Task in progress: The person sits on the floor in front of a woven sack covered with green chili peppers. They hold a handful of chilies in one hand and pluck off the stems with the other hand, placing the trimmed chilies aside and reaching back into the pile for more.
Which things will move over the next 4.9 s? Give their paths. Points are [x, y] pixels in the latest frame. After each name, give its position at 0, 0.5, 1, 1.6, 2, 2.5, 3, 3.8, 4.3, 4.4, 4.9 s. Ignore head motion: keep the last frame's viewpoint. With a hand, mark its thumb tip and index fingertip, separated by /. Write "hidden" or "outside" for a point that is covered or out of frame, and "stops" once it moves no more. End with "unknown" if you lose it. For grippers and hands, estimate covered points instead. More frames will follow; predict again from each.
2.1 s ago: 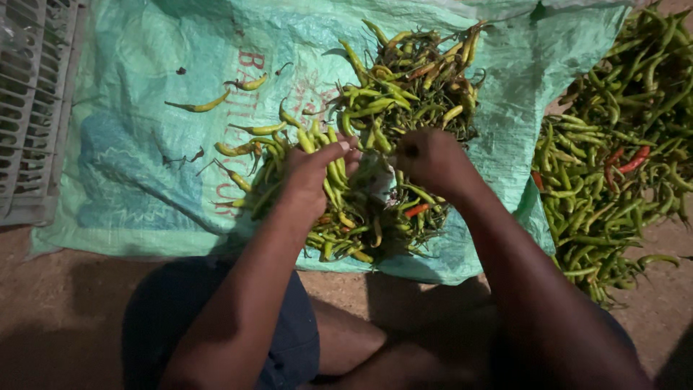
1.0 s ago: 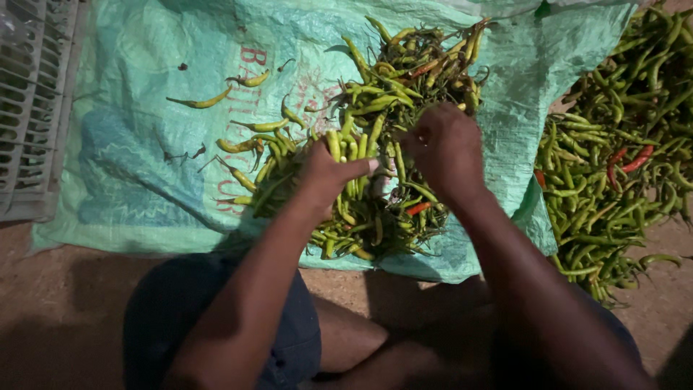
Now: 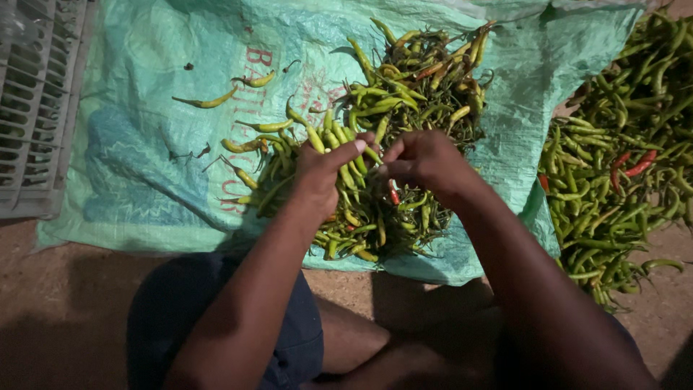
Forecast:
large bunch of green chilies: [342, 154] [349, 151] [359, 154] [337, 140] [340, 151] [326, 150] [345, 157] [351, 150] [357, 154] [358, 154] [351, 153]
left hand: [361, 146]/[361, 131] [369, 154]/[361, 134] [369, 165]/[362, 142] [362, 153]/[356, 129] [353, 147]/[348, 133] [343, 141]/[337, 129] [367, 158]/[358, 137] [375, 153]/[364, 133] [376, 157]/[357, 129] [377, 160]/[359, 131] [372, 157]/[368, 146]
right hand: [385, 169]/[390, 170] [375, 173]/[383, 180] [386, 157]/[386, 149] [411, 131]/[413, 149] [387, 162]/[385, 129] [374, 180]/[366, 135] [374, 157]/[385, 160] [399, 133]/[397, 120] [379, 151]/[377, 150] [383, 149]/[382, 150] [405, 122]/[410, 122]

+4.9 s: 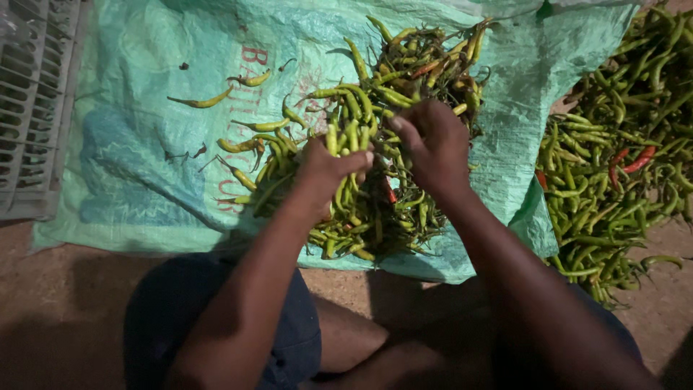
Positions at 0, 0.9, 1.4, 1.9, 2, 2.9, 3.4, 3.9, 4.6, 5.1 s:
large bunch of green chilies: [349, 152] [348, 159] [324, 143] [317, 138] [329, 145] [337, 151] [343, 152] [325, 148] [324, 149] [297, 139]
left hand: [369, 156]/[365, 144] [372, 165]/[367, 152] [346, 138]/[343, 128] [340, 137]/[339, 125] [353, 151]/[352, 136] [356, 150]/[363, 133] [361, 154]/[360, 126] [326, 130]/[327, 111] [331, 133]/[338, 117] [299, 115]/[306, 94]
right hand: [402, 121]/[407, 121] [379, 148]/[384, 146] [356, 186]/[371, 180] [373, 158]/[376, 168] [382, 144]/[385, 156] [364, 160]/[371, 168] [381, 152]/[391, 176] [400, 124]/[411, 124] [403, 131]/[410, 131] [408, 145]/[414, 138]

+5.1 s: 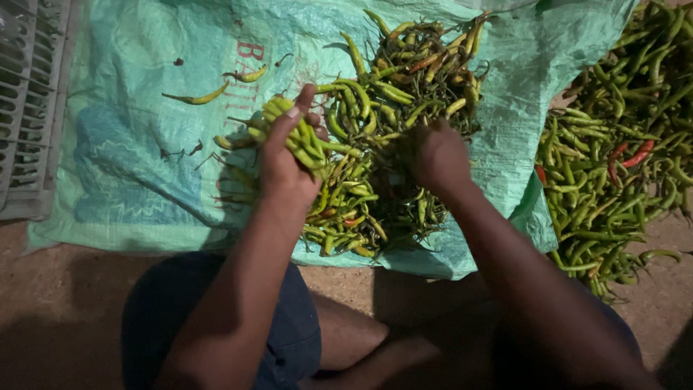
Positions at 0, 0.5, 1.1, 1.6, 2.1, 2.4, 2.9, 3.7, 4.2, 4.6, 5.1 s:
large bunch of green chilies: [295, 135] [321, 146] [349, 163] [347, 162] [346, 163] [347, 164] [341, 162] [347, 174] [346, 170] [344, 165] [342, 160]
left hand: [297, 111]/[303, 90] [334, 128]/[337, 121] [373, 162]/[376, 157] [363, 162]/[371, 148] [360, 150]/[366, 139] [365, 153]/[372, 142] [355, 142]/[356, 144] [370, 165]/[382, 164] [364, 157]/[377, 152] [358, 148]/[366, 139] [356, 139]/[364, 131]
right hand: [407, 141]/[413, 134] [393, 125]/[396, 121] [391, 135]/[394, 142] [413, 160]/[426, 161] [397, 137]/[400, 142] [389, 135]/[391, 149] [397, 158]/[408, 155] [394, 134]/[394, 132] [444, 97]/[448, 107] [403, 148]/[400, 136] [395, 127]/[392, 89]

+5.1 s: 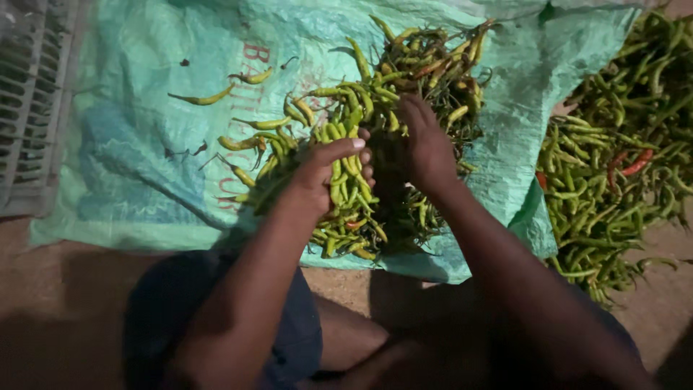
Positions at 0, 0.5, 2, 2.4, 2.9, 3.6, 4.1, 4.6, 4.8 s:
large bunch of green chilies: [344, 163] [346, 157] [360, 178] [358, 185] [356, 185] [356, 173] [359, 175] [368, 171] [339, 154]
left hand: [359, 142]/[366, 134] [360, 134]/[368, 126] [379, 171]/[384, 171] [384, 178]/[383, 178] [377, 178]/[377, 174] [372, 165]/[376, 159] [381, 173]/[381, 159] [382, 167]/[379, 162] [357, 143]/[349, 132]
right hand: [398, 131]/[396, 93] [360, 120]/[370, 118] [403, 147]/[401, 156] [401, 159]/[397, 153] [408, 162]/[410, 162] [430, 123]/[415, 128] [403, 155]/[402, 157] [416, 136]/[438, 140] [377, 170]/[397, 162]

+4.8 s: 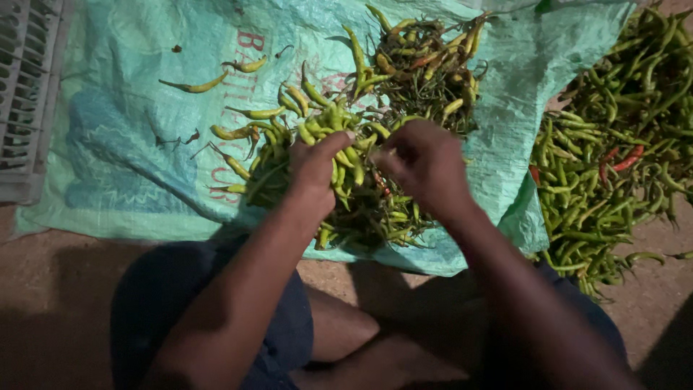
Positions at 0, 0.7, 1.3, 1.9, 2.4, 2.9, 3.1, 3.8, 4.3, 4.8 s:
large bunch of green chilies: [334, 146] [320, 144] [331, 124] [223, 93] hidden hidden hidden hidden hidden hidden
left hand: [352, 135]/[344, 123] [333, 130]/[316, 117] [356, 130]/[334, 114] [221, 77]/[205, 66] outside unknown
right hand: [372, 162]/[392, 154] [351, 189]/[357, 184] [367, 177]/[373, 182] [416, 119]/[415, 146] [416, 109]/[413, 137] [405, 116]/[403, 136] [403, 121]/[403, 138] [400, 127]/[401, 144] [399, 132]/[400, 151] [394, 133]/[400, 150]

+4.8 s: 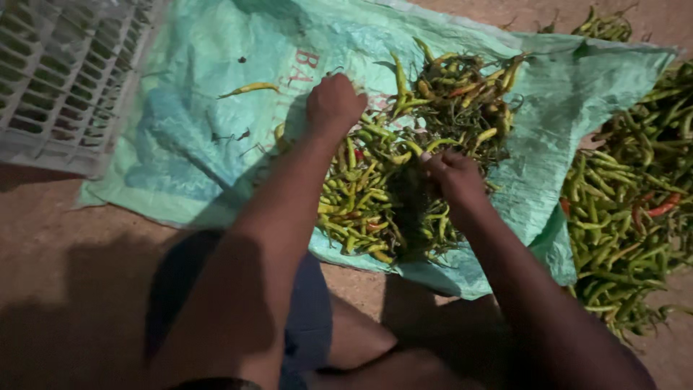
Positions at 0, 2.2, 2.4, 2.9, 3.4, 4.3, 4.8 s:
small bunch of green chilies: hidden [436, 21] [421, 63] [385, 139] [382, 171] [380, 155] [383, 158]
left hand: [365, 93]/[346, 89] [430, 47]/[432, 40] [407, 55]/[417, 54] [391, 162]/[370, 142] [386, 194]/[369, 179] [386, 170]/[374, 160] [390, 169]/[379, 154]
right hand: [425, 156]/[429, 173] [403, 165]/[407, 183] [404, 164]/[407, 183] [410, 153]/[411, 154] [429, 151]/[426, 160] [421, 158]/[423, 151] [455, 144]/[453, 150]

